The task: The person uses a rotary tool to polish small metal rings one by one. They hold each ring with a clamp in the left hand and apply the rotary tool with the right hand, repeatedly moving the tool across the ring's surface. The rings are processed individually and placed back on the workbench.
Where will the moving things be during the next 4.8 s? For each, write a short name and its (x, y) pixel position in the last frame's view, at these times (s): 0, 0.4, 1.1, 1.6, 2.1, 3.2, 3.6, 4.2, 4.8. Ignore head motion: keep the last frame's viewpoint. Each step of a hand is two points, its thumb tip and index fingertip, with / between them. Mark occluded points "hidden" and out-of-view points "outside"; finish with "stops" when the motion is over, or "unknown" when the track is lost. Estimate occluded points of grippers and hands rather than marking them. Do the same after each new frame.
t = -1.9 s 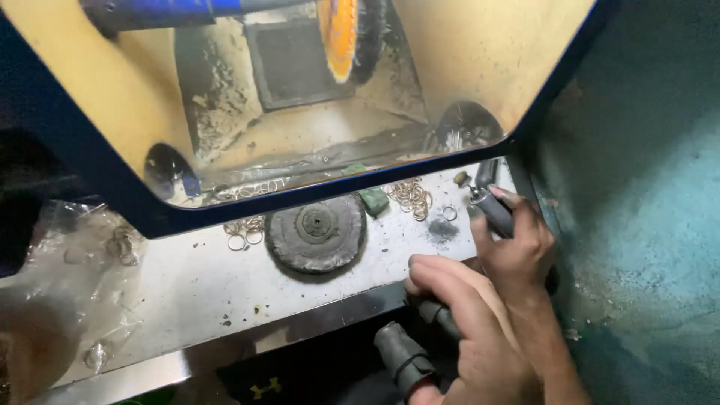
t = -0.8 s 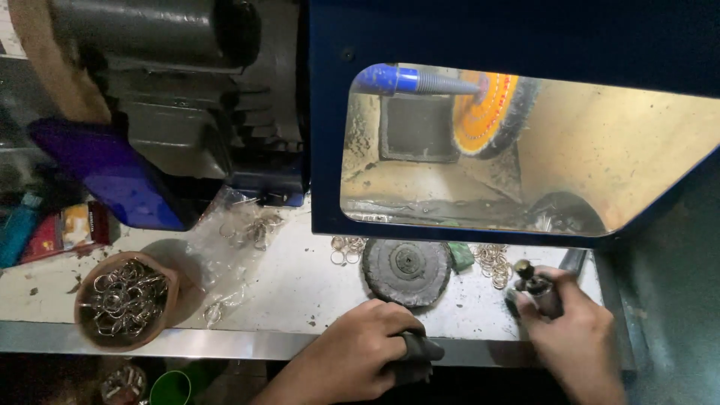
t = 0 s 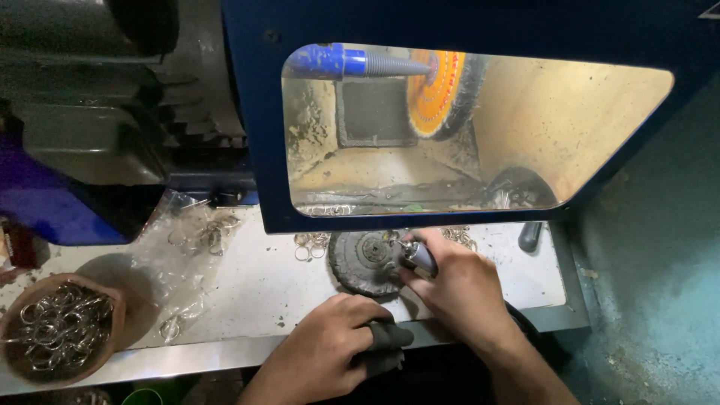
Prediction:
grey rotary tool handpiece: (419, 258) (414, 265) (451, 270) (466, 260) (442, 290) (441, 289) (471, 285) (538, 270) (502, 248)
left hand: (391, 360)/(396, 336) (393, 356)/(392, 326) (393, 300)/(392, 279) (385, 306)/(387, 298) (376, 304)/(388, 293) (376, 306)/(386, 297) (386, 309)/(385, 299) (346, 280)/(307, 283) (318, 269)/(282, 256)
right hand: (401, 275)/(408, 241) (406, 282)/(403, 248) (439, 278)/(457, 254) (467, 268)/(473, 246) (423, 304)/(436, 276) (423, 304)/(439, 274) (450, 292)/(473, 271) (509, 269)/(539, 247) (486, 251)/(492, 218)

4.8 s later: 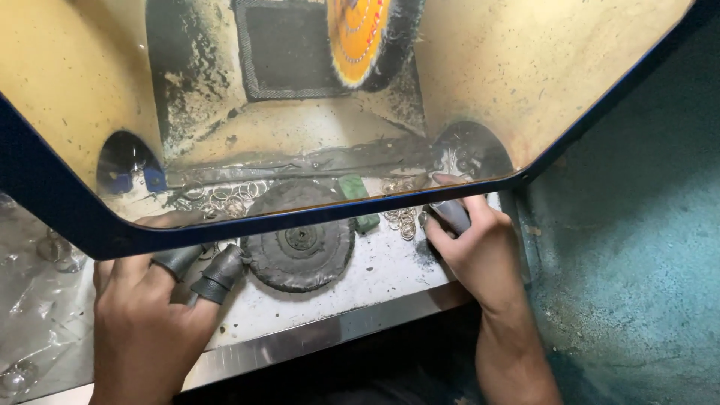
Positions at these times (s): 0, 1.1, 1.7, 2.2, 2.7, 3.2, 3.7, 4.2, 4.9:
grey rotary tool handpiece: (451, 216) (434, 256) (428, 256) (387, 246) (372, 243) (373, 241) (378, 245) hidden hidden
small metal ring: hidden (326, 246) (324, 242) (325, 243) hidden hidden hidden (322, 250) (328, 266)
left hand: (232, 263)/(180, 253) (296, 314)/(296, 265) (302, 318)/(315, 268) (294, 314)/(286, 261) (280, 317)/(286, 265) (294, 320)/(307, 255) (297, 308)/(316, 251) (278, 289)/(264, 253) (273, 298)/(261, 261)
right hand: (435, 220)/(441, 181) (413, 267)/(421, 219) (411, 264)/(422, 222) (375, 262)/(360, 208) (356, 251)/(342, 198) (353, 246)/(345, 190) (367, 254)/(362, 189) outside (346, 259)/(342, 253)

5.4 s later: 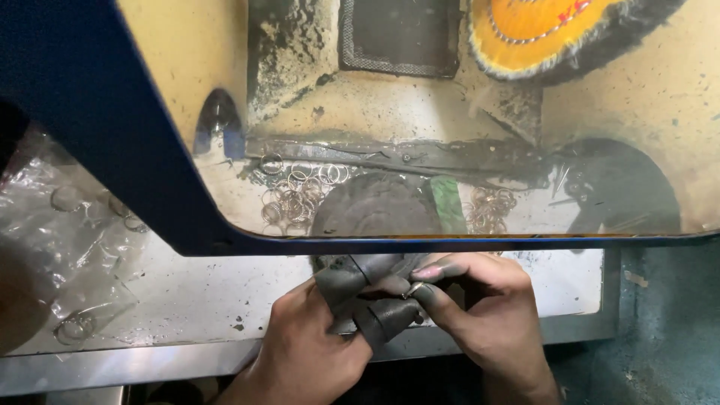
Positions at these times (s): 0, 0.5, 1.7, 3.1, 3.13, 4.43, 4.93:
left hand: (401, 310)/(396, 282) (404, 311)/(401, 289) (396, 311)/(392, 302) (401, 313)/(383, 284) (399, 312)/(384, 281) (380, 309)/(380, 295) (373, 312)/(373, 290)
right hand: (414, 284)/(420, 282) (426, 284)/(419, 287) (408, 304)/(407, 285) (425, 300)/(429, 285) (427, 299)/(429, 285) (457, 346)/(474, 343) unknown

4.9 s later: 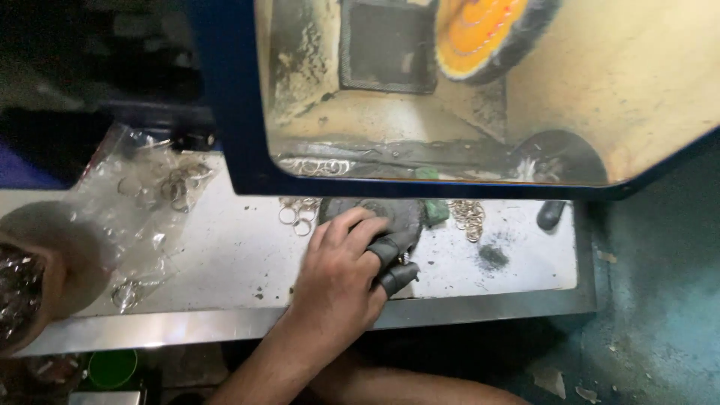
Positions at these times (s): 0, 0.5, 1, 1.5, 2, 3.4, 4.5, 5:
grey rotary tool handpiece: hidden hidden (472, 329) (500, 254) (461, 272) (448, 269) (512, 257) (479, 277)
small metal ring: (402, 259) (407, 262) (410, 264) (412, 266) (415, 267) (410, 271) (443, 272) hidden
left hand: (381, 285)/(380, 264) (413, 280)/(393, 238) (410, 293)/(410, 239) (393, 282)/(404, 265) (378, 284)/(396, 266) (367, 285)/(386, 274) (394, 277)/(385, 266) (321, 285)/(310, 254)

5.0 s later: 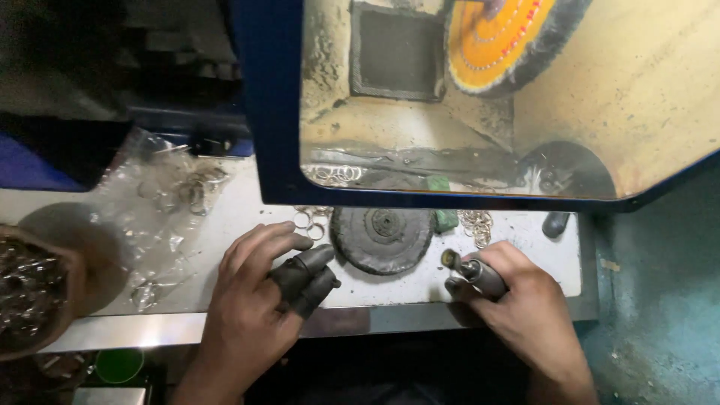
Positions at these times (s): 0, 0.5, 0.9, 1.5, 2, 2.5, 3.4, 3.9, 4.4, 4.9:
grey rotary tool handpiece: (485, 278) (388, 244) (400, 238) (527, 256) (530, 241) (429, 246) (442, 259) (452, 255) (460, 254) (462, 254)
small metal ring: hidden hidden hidden hidden hidden (399, 252) (409, 258) (415, 261) (410, 270) hidden
left hand: (333, 282)/(324, 251) (321, 286)/(313, 252) (322, 291)/(306, 272) (328, 290)/(309, 245) (327, 279)/(319, 243) (327, 280)/(322, 247) (367, 306)/(343, 242) (393, 289)/(393, 261) (387, 283)/(393, 263) (382, 283)/(391, 270)
right hand: (458, 287)/(466, 269) (383, 259)/(386, 221) (400, 247)/(400, 212) (499, 255)/(519, 231) (505, 244)/(521, 230) (419, 267)/(427, 242) (432, 283)/(433, 244) (433, 272)/(446, 230) (429, 272)/(452, 230) (432, 274)/(457, 228)

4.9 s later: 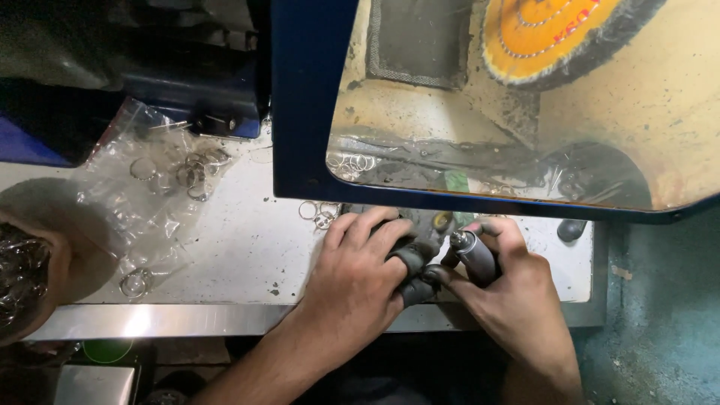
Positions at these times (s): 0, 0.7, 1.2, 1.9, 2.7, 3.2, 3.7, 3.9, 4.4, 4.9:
grey rotary tool handpiece: (476, 256) (478, 276) (466, 269) (467, 272) (538, 265) (535, 267) (539, 263) (550, 261) (528, 250) (545, 227)
left hand: (391, 283)/(402, 271) (395, 274)/(404, 278) (401, 268)/(407, 277) (399, 273)/(405, 279) (399, 282)/(405, 267) (401, 281)/(404, 269) (340, 237)/(290, 219) (322, 240)/(286, 208) (386, 299)/(382, 257) (389, 297)/(378, 252)
right hand: (443, 275)/(473, 229) (452, 287)/(476, 259) (447, 282)/(464, 254) (446, 282)/(463, 254) (513, 264)/(547, 252) (517, 262)/(542, 254) (523, 260)/(545, 249) (538, 263)/(560, 249) (504, 256)/(525, 219) (519, 229)/(548, 236)

